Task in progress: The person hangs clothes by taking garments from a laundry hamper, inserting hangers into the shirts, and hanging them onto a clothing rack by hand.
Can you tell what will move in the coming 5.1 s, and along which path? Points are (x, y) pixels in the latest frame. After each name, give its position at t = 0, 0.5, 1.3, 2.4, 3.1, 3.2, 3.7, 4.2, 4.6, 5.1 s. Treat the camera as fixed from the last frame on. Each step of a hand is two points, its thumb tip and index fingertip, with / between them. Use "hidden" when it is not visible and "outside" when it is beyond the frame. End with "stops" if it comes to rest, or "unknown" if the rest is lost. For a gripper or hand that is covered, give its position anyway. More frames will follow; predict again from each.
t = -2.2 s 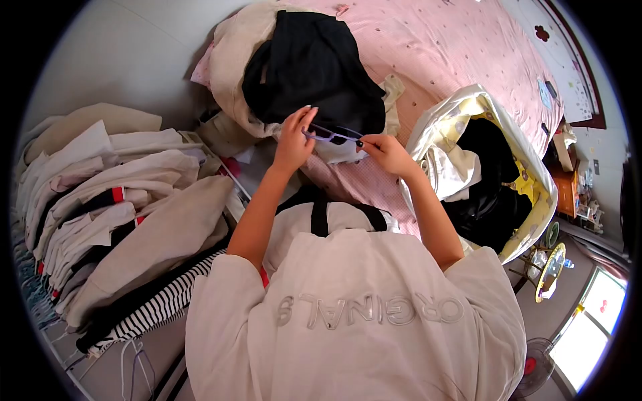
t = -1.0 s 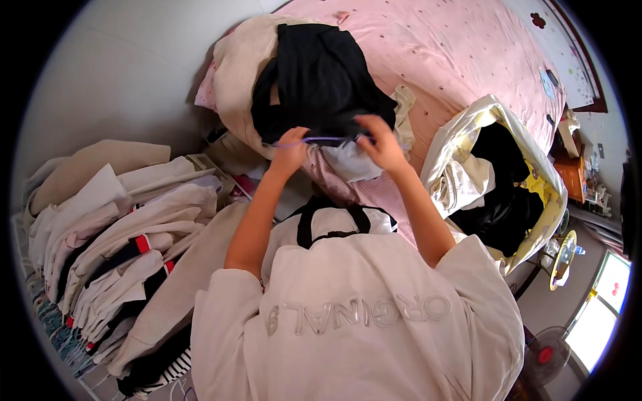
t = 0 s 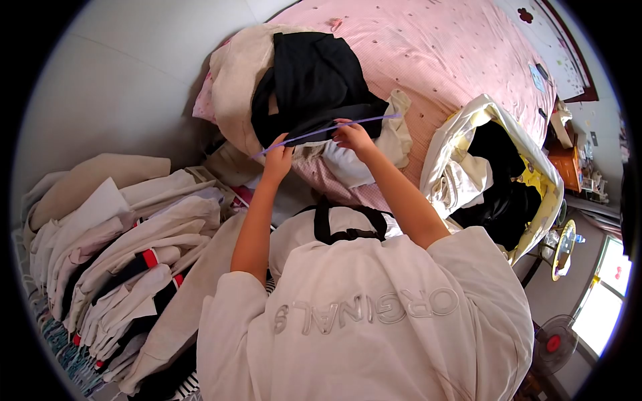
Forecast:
black long-sleeve shirt: (314, 88) (313, 89) (311, 88) (313, 96) (264, 162) (249, 182) (245, 253) (303, 294) (332, 300) (343, 300)
purple hanger: (326, 129) (326, 137) (292, 146) (312, 116) (209, 133) (170, 147) (99, 235) (253, 263) (297, 258) (310, 259)
left hand: (292, 143)/(291, 136) (290, 150)/(290, 141) (291, 143)/(293, 132) (266, 139)/(265, 133) (171, 206)/(171, 208) (159, 228)/(150, 228) (139, 308)/(134, 302) (225, 314)/(218, 309) (260, 309)/(255, 305) (283, 314)/(266, 311)
right hand: (338, 125)/(335, 122) (332, 130)/(329, 124) (369, 117)/(365, 109) (379, 125)/(383, 113) (365, 87)/(374, 74) (368, 87)/(380, 68) (396, 102)/(385, 88) (378, 225)/(381, 208) (373, 244)/(382, 232) (380, 233)/(386, 215)

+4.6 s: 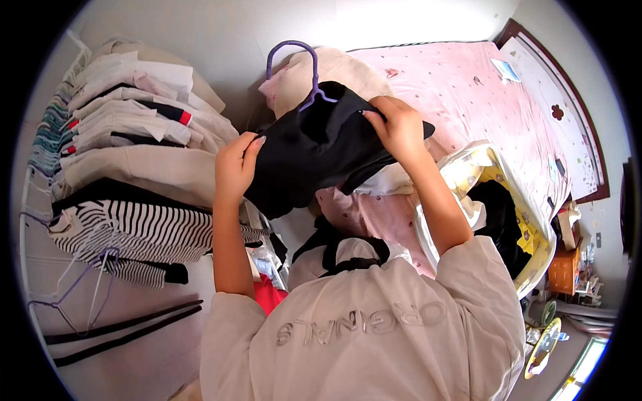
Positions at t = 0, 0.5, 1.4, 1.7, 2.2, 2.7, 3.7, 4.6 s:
black long-sleeve shirt: (319, 150) (328, 152) (286, 136) (273, 130) (246, 127) (259, 112) (296, 115) (348, 46)
purple hanger: (316, 92) (325, 91) (233, 79) (208, 66) (131, 68) (168, 31) (246, 22) outside
left hand: (260, 139)/(256, 143) (276, 142)/(269, 126) (215, 114)/(207, 113) (189, 105)/(181, 108) (126, 114)/(120, 113) (154, 81)/(145, 79) (224, 66)/(212, 64) (289, 201)/(282, 197)
right hand: (365, 114)/(373, 109) (371, 108)/(378, 102) (398, 100)/(396, 85) (364, 112)/(363, 91) (379, 160)/(379, 155) (428, 43)/(430, 35) (333, 42)/(340, 36) outside

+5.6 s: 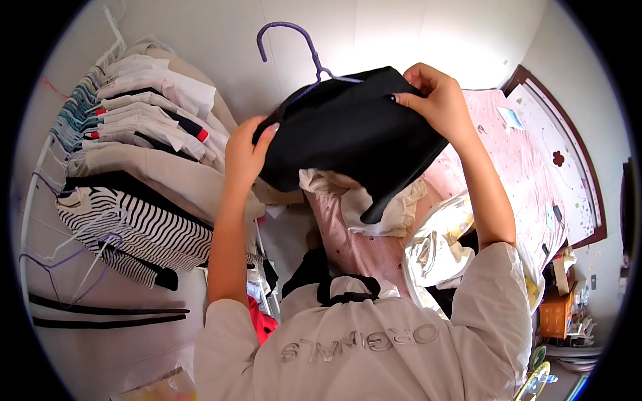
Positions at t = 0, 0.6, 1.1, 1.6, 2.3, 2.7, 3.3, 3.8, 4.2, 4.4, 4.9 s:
black long-sleeve shirt: (346, 135) (284, 210) (202, 261) (195, 272) (153, 269) (87, 295) (67, 273) (67, 287) (68, 277) stops
purple hanger: (321, 74) (301, 110) (224, 220) (149, 239) (106, 243) (74, 228) (40, 189) (48, 217) (47, 242) stops
purple hanger: (75, 271) (75, 271) (75, 271) (75, 271) (71, 296) (69, 306) (68, 305) (69, 305) (70, 300) (71, 298) (67, 284)
white hanger: (80, 253) (80, 253) (80, 253) (80, 253) (73, 296) (70, 308) (71, 304) (71, 303) (73, 297) (74, 294) (72, 269)
left hand: (273, 125)/(266, 121) (230, 197)/(225, 192) (197, 241)/(197, 236) (156, 246)/(134, 231) (90, 280)/(88, 264) (89, 300)/(85, 285) (91, 292)/(87, 277) (92, 291)/(88, 275) (91, 279)/(86, 263) (89, 275)/(86, 259) (139, 282)/(133, 269)
right hand: (401, 96)/(407, 85) (375, 131)/(378, 121) (321, 206)/(322, 191) (290, 222)/(301, 221) (232, 222)/(248, 224) (139, 213)/(151, 220) (66, 201)/(74, 197) (109, 241)/(107, 227) (204, 255)/(200, 240) (182, 238)/(175, 217) (150, 236)/(140, 216)

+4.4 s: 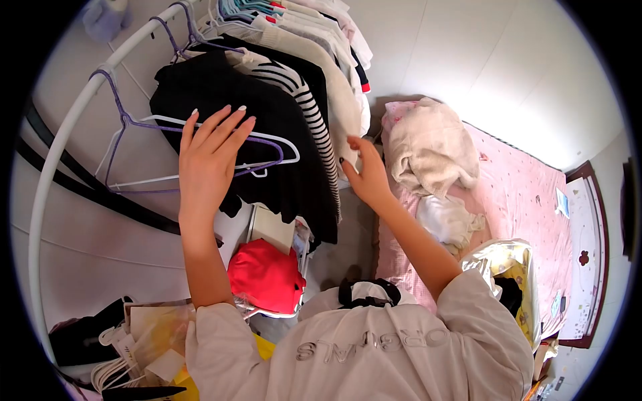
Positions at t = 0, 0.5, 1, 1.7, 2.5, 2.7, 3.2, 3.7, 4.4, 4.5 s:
purple hanger: (171, 155) (178, 134) (181, 135) (151, 209) (147, 170) (142, 173) (134, 175) (198, 108) (354, 187) (365, 188)
white hanger: (181, 152) (204, 121) (203, 122) (162, 173) (156, 164) (151, 161) (144, 174) (208, 103) (355, 178) (368, 176)
left hand: (233, 140)/(249, 119) (305, 180)/(317, 162) (286, 123)/(288, 98) (244, 145)/(236, 142) (246, 135)/(241, 98) (225, 135)/(217, 121) (188, 153)/(184, 142) (226, 138)/(203, 102) (350, 176)/(366, 173) (357, 169)/(373, 168)
right hand: (346, 163)/(350, 140) (330, 143)/(328, 119) (328, 122)/(327, 93) (275, 185)/(253, 161) (262, 133)/(254, 97) (238, 174)/(230, 119) (210, 186)/(211, 190) (302, 118)/(283, 132) (427, 177)/(429, 173) (433, 181)/(442, 180)

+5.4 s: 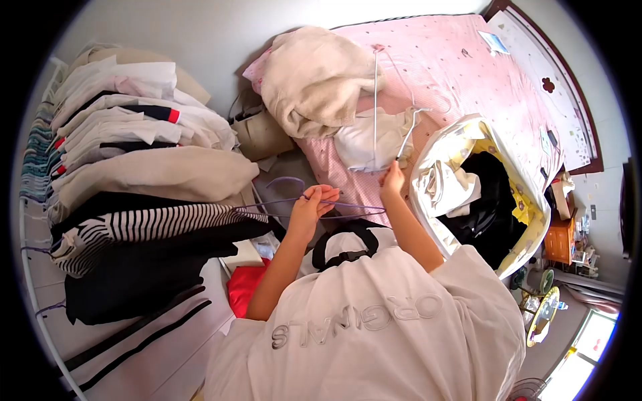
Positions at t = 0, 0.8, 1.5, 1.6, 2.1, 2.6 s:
black long-sleeve shirt: (150, 271) (150, 271) (150, 271) (150, 271) (130, 273) (133, 276)
purple hanger: (309, 208) (340, 169) (371, 138) stops
white hanger: (393, 115) (368, 148) stops
left hand: (318, 187)/(329, 189) (326, 151)/(328, 146) (256, 205)/(260, 192) (220, 233)/(221, 218) (91, 305)/(89, 311) (90, 314)/(74, 324)
right hand: (395, 160)/(389, 169) (354, 194)/(347, 192) (352, 167)/(352, 167) (315, 168)/(314, 163) (107, 285)/(93, 269) (88, 282)/(67, 263)

